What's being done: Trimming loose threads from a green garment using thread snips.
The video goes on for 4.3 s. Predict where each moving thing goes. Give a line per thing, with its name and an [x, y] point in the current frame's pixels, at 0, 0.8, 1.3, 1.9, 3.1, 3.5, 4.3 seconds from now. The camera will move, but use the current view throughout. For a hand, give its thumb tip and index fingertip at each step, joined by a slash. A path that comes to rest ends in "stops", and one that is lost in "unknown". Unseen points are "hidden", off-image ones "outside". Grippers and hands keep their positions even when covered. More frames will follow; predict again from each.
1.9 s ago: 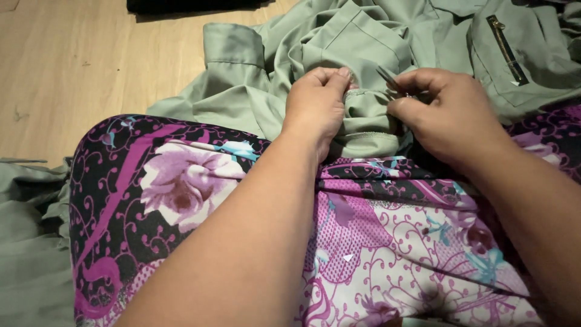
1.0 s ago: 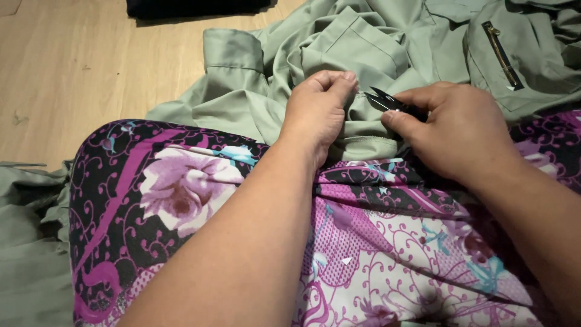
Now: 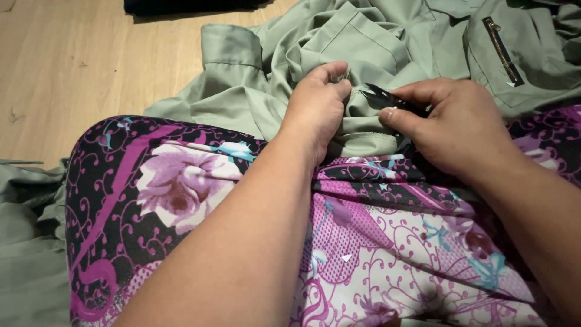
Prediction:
black thread snips: [393, 101] [392, 100] [410, 67] [417, 91] [441, 66] [420, 87] [417, 88]
left hand: [346, 85]/[349, 65] [352, 85]/[360, 66] [353, 84]/[358, 60] [367, 117]/[362, 62] [354, 114]/[358, 63] [353, 114]/[364, 63] [385, 111]/[382, 105]
right hand: [383, 114]/[387, 98] [389, 119]/[386, 96] [409, 79]/[407, 77] [393, 100]/[385, 97] [409, 76]/[405, 83] [395, 96]/[392, 92] [391, 107]/[389, 92]

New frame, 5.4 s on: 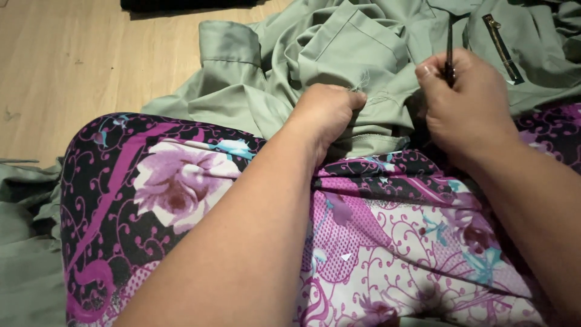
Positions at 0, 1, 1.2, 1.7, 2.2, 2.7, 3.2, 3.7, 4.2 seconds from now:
black thread snips: [449, 60] [407, 94] [428, 84] [433, 72] [460, 56] [431, 74] [444, 69] [452, 55] [436, 58]
left hand: [366, 99]/[359, 111] [377, 114]/[379, 107] [374, 114]/[375, 108] [366, 115]/[386, 95] [364, 111]/[374, 97] [347, 91]/[356, 89] [313, 83]/[328, 85] [337, 98]/[359, 69] [353, 93]/[345, 102]
right hand: [421, 73]/[419, 82] [384, 107]/[386, 91] [403, 95]/[398, 90] [401, 80]/[401, 69] [423, 73]/[423, 63] [397, 100]/[398, 77] [435, 77]/[429, 79] [421, 80]/[417, 69] [411, 91]/[413, 91]

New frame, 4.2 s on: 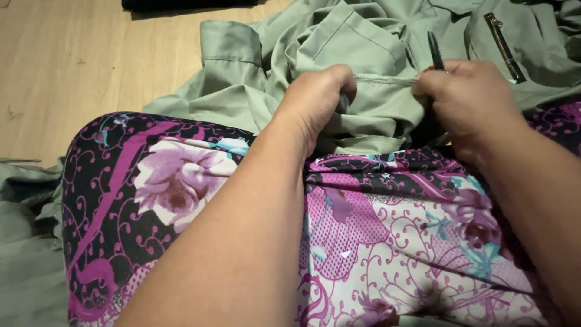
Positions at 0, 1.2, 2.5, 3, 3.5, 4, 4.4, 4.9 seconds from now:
black thread snips: [437, 56] [421, 74] [435, 63] [431, 61] [405, 73] [424, 63] [442, 60] [407, 71]
left hand: [352, 91]/[345, 100] [358, 95]/[352, 100] [361, 92]/[357, 101] [362, 99]/[355, 106] [360, 86]/[358, 98] [362, 82]/[352, 97] [368, 82]/[373, 92] [379, 84]/[380, 95]
right hand: [412, 89]/[414, 89] [383, 85]/[379, 80] [402, 68]/[394, 86] [404, 70]/[403, 78] [378, 81]/[377, 75] [397, 73]/[397, 84] [409, 68]/[405, 77] [385, 83]/[385, 85]

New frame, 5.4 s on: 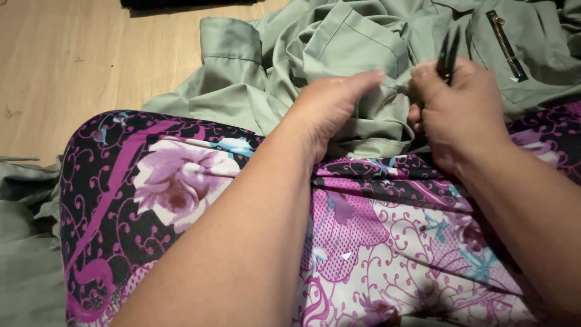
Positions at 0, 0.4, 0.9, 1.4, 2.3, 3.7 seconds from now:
black thread snips: [447, 60] [405, 81] [465, 56] [444, 66] [459, 57] [421, 84]
left hand: [385, 73]/[383, 93] [375, 107]/[377, 98] [368, 102]/[360, 101] [363, 96]/[360, 100] [365, 93]/[360, 98] [371, 101]/[375, 97]
right hand: [417, 72]/[412, 74] [382, 89]/[386, 79] [434, 60]/[429, 66] [414, 74]/[408, 86] [420, 61]/[415, 62] [386, 93]/[384, 84]

